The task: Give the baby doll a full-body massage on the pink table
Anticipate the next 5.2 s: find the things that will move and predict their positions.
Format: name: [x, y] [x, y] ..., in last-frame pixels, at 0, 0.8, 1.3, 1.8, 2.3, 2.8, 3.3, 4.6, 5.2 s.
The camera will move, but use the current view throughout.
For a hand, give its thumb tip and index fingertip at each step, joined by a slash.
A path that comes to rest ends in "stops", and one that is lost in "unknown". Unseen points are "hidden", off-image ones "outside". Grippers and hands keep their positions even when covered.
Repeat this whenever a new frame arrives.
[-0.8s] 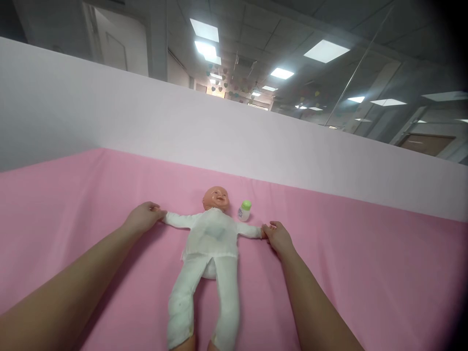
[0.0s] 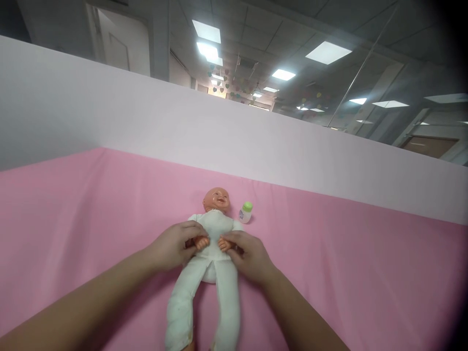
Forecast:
left hand: [206, 245]/[211, 241] [172, 208]/[168, 201] [204, 247]/[214, 244] [165, 208]/[161, 206] [184, 214]/[182, 206] [195, 226]/[198, 219] [165, 208]/[162, 205] [169, 207]/[165, 205] [199, 248]/[206, 244]

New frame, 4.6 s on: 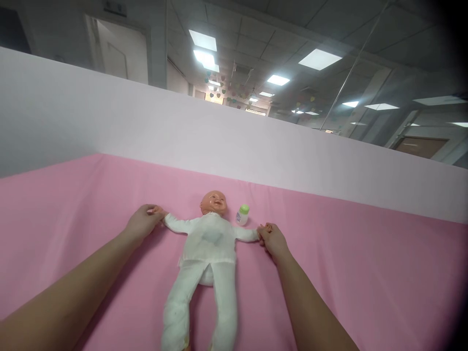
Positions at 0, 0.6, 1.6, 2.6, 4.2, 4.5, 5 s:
left hand: [167, 212]/[163, 209] [197, 251]/[204, 247] [182, 256]/[199, 239] [192, 250]/[199, 229] [190, 306]/[214, 287] [189, 256]/[198, 237] [191, 237]/[198, 229]
right hand: [259, 225]/[263, 224] [230, 254]/[218, 243] [259, 223]/[266, 220] [230, 235]/[229, 222] [263, 220]/[268, 216] [256, 221]/[259, 218] [233, 232]/[231, 216]

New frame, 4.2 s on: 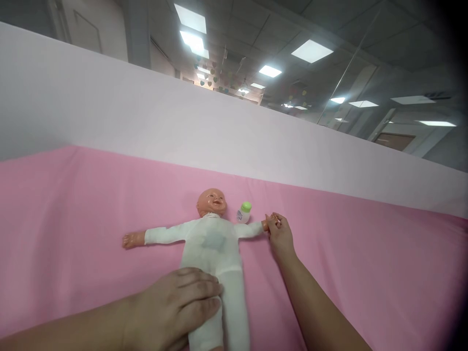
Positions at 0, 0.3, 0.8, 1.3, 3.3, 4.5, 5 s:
left hand: [200, 330]/[230, 308] [193, 267]/[203, 245] [194, 245]/[200, 234] [199, 317]/[228, 302] unknown
right hand: [267, 218]/[271, 214] [260, 221]/[262, 217] [238, 234]/[234, 216] unknown

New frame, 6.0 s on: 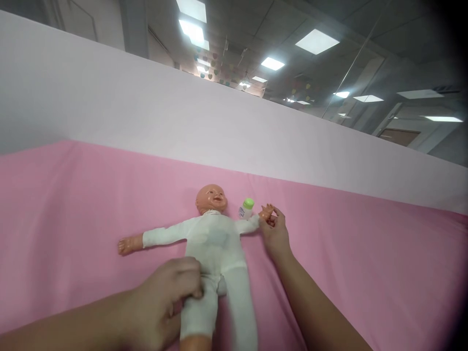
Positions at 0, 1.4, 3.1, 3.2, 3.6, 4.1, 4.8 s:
left hand: [191, 310]/[192, 303] [196, 232]/[187, 215] [173, 218]/[162, 207] [176, 218]/[168, 205] [208, 248]/[211, 228] [173, 211]/[166, 201] [201, 246]/[210, 226]
right hand: [260, 218]/[271, 208] outside/[195, 341] outside outside/[210, 350] [231, 266]/[223, 253] [219, 349]/[217, 343] [235, 276]/[233, 263]

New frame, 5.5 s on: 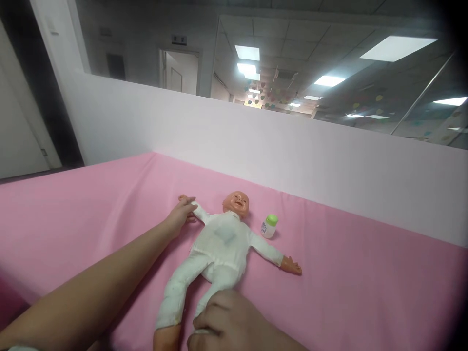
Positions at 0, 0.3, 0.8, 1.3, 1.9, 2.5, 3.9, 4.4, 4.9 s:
left hand: [198, 205]/[196, 198] [213, 228]/[219, 210] [223, 243]/[230, 222] [200, 211]/[198, 200] [221, 244]/[229, 226] [206, 212]/[203, 200] [203, 216]/[199, 201] [220, 238]/[227, 221] [219, 232]/[224, 214]
right hand: outside/[193, 347] [212, 327]/[211, 311] [240, 261]/[240, 246] [198, 340]/[199, 325] [238, 269]/[235, 247] [215, 325]/[211, 307] [204, 350]/[198, 322] [234, 295]/[234, 270] [232, 277]/[231, 256]

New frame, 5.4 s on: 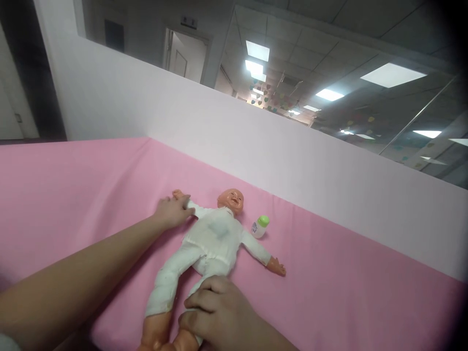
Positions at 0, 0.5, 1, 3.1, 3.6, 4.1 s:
left hand: [194, 209]/[191, 197] [217, 278]/[231, 246] [220, 317]/[241, 302] unknown
right hand: outside/[179, 326] [194, 319]/[197, 283] [184, 341]/[174, 335] [237, 252]/[241, 232] [250, 251]/[238, 232] [251, 252]/[241, 244]

